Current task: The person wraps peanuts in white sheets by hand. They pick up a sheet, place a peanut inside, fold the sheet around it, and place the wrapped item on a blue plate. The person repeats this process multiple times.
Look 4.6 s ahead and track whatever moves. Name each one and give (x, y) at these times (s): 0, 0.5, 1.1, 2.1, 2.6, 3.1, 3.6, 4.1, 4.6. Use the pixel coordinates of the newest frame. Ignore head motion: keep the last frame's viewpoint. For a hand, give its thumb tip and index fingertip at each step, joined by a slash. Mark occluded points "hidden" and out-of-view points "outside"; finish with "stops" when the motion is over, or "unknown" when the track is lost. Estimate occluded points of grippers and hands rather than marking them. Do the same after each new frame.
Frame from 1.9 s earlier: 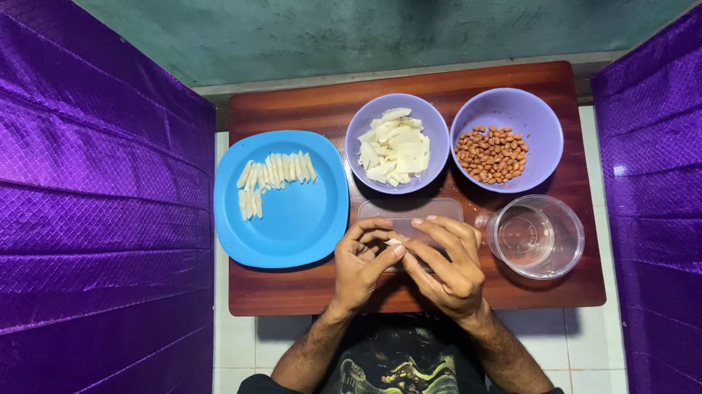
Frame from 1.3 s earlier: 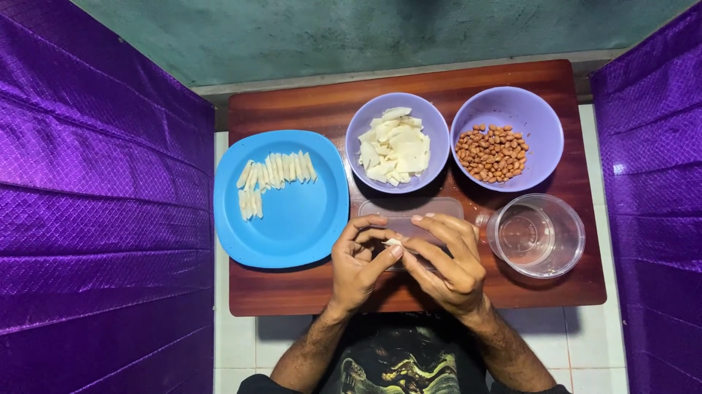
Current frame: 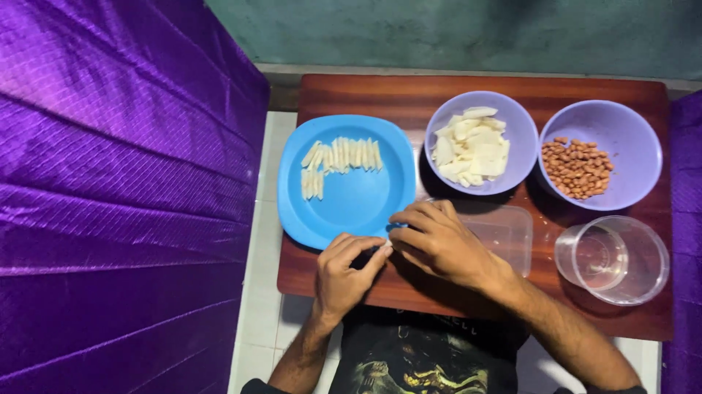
rolled white sheet with peanut filling: (388, 242) (326, 195) (323, 188) (328, 184) stops
left hand: (392, 248)/(388, 240) (320, 201)/(316, 198) (316, 192)/(315, 189) (315, 164)/(325, 158) (321, 156)/(319, 155) (326, 159)/(319, 149) (348, 173)/(349, 160) (410, 154)/(414, 134) (514, 165)/(521, 153)
right hand: (398, 247)/(392, 236) (338, 182)/(336, 185) (331, 173)/(332, 178) (340, 157)/(339, 155) (335, 160)/(338, 156) (341, 162)/(342, 158) (430, 138)/(427, 134) (486, 142)/(473, 126) (528, 166)/(523, 156)

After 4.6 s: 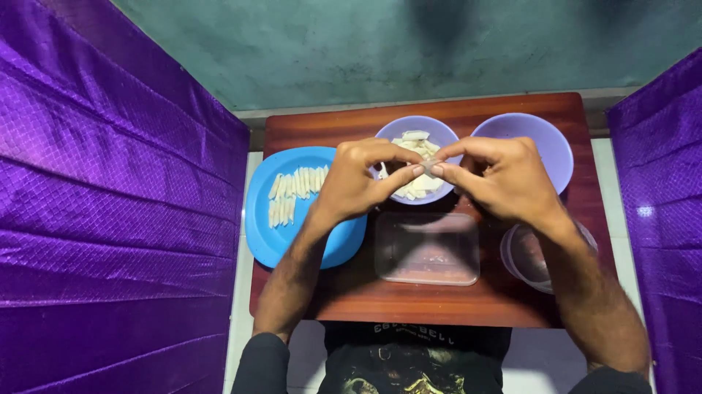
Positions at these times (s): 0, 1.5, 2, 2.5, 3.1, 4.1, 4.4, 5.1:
thin white wrapper sheet: (428, 166) (451, 195) (450, 193) (447, 197) (451, 200) (445, 208) (443, 203) (449, 199)
left hand: (424, 170)/(427, 159) (448, 205)/(438, 205) (441, 193)/(435, 192) (452, 209)/(447, 194) (447, 204)/(436, 201) (442, 192)/(438, 191) (439, 188)/(435, 191) (446, 206)/(434, 169)
right hand: (443, 171)/(435, 162) (462, 191)/(477, 149) (464, 192)/(466, 158) (465, 187)/(461, 179) (462, 191)/(465, 162) (456, 208)/(456, 168) (453, 204)/(454, 200) (454, 211)/(457, 184)

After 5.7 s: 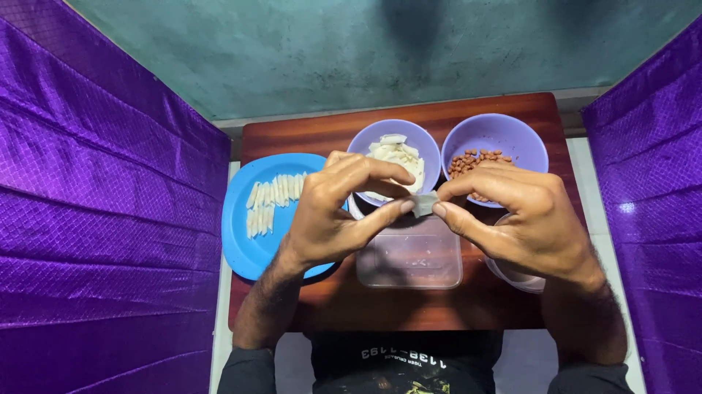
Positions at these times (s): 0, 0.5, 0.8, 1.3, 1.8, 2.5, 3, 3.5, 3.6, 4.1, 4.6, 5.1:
thin white wrapper sheet: (423, 205) (414, 202) (400, 235) (405, 247) (404, 249) stops
left hand: (412, 203)/(406, 185) (380, 187)/(371, 169) (385, 208)/(381, 200) (386, 259)/(388, 256) (399, 274)/(405, 260) (402, 279)/(408, 263) (397, 277)/(408, 266) (399, 275)/(406, 265) (413, 261)/(417, 253) (459, 186)/(465, 167) (479, 185)/(486, 165) (480, 159)/(485, 150)
right hand: (436, 209)/(438, 200) (436, 223)/(420, 216) (413, 256)/(402, 249) (417, 265)/(409, 257) (421, 264)/(415, 258) (420, 268)/(409, 255) (423, 274)/(410, 259) (484, 188)/(477, 176) (474, 193)/(460, 163) (490, 168)/(482, 154) (511, 157)/(506, 145) (504, 153)/(494, 140)

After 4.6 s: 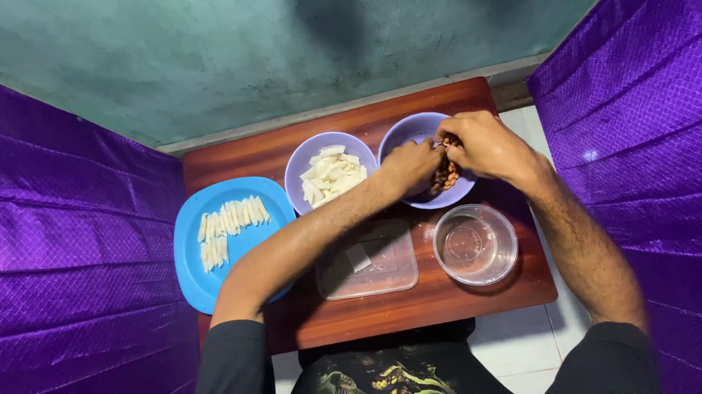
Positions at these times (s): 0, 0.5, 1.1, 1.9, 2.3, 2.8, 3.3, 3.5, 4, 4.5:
left hand: (428, 176)/(432, 155) (417, 157)/(422, 147) (424, 163)/(429, 139) (415, 168)/(419, 151) (410, 167)/(413, 161) (433, 187)/(431, 171) (415, 151)/(415, 153) (414, 153)/(417, 155) (406, 155)/(408, 157) (421, 157)/(423, 154)
right hand: (448, 150)/(442, 138) (439, 148)/(428, 136) (440, 144)/(430, 128) (450, 147)/(440, 145) (437, 166)/(430, 158) (447, 145)/(444, 138) (447, 148)/(447, 140) (444, 148)/(439, 140) (430, 164)/(428, 158) (442, 160)/(441, 155)

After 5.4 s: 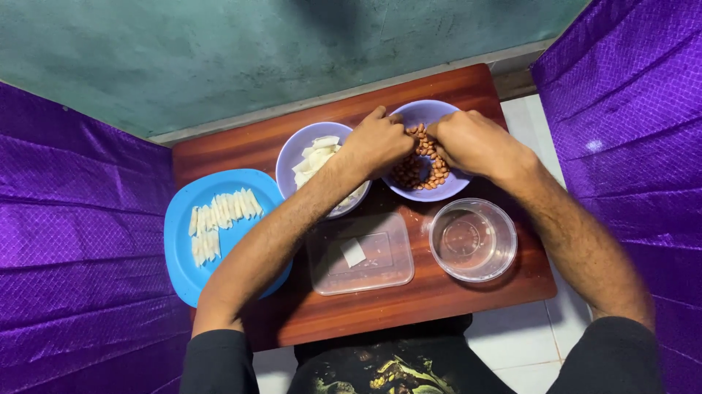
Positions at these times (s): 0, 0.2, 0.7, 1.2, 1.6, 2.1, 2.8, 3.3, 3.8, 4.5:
left hand: (401, 145)/(405, 143) (403, 143)/(408, 141) (399, 135)/(400, 135) (405, 143)/(407, 141) (418, 142)/(419, 139) (406, 137)/(406, 141) (406, 137)/(404, 141) (410, 140)/(415, 138) (411, 146)/(414, 143) (395, 163)/(403, 149)
right hand: (441, 148)/(439, 143) (442, 142)/(441, 138) (433, 162)/(432, 154) (435, 155)/(431, 144) (441, 153)/(442, 147) (426, 168)/(428, 156) (418, 171)/(422, 161) (431, 151)/(429, 149) (443, 143)/(428, 141) (426, 143)/(427, 140)

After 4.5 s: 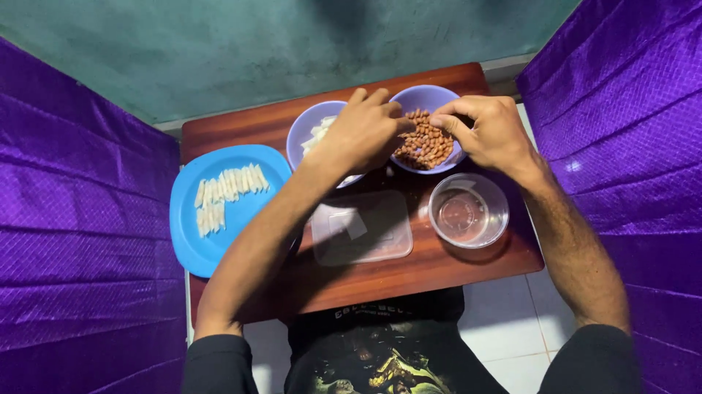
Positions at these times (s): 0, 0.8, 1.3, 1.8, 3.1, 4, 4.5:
peanut: (431, 120) (351, 233) (353, 236) (354, 233) hidden hidden hidden
left hand: (399, 142)/(407, 130) (347, 239)/(349, 231) (349, 236)/(350, 235) stops
right hand: (430, 118)/(431, 117) (356, 234)/(349, 227) (359, 235)/(355, 234) stops

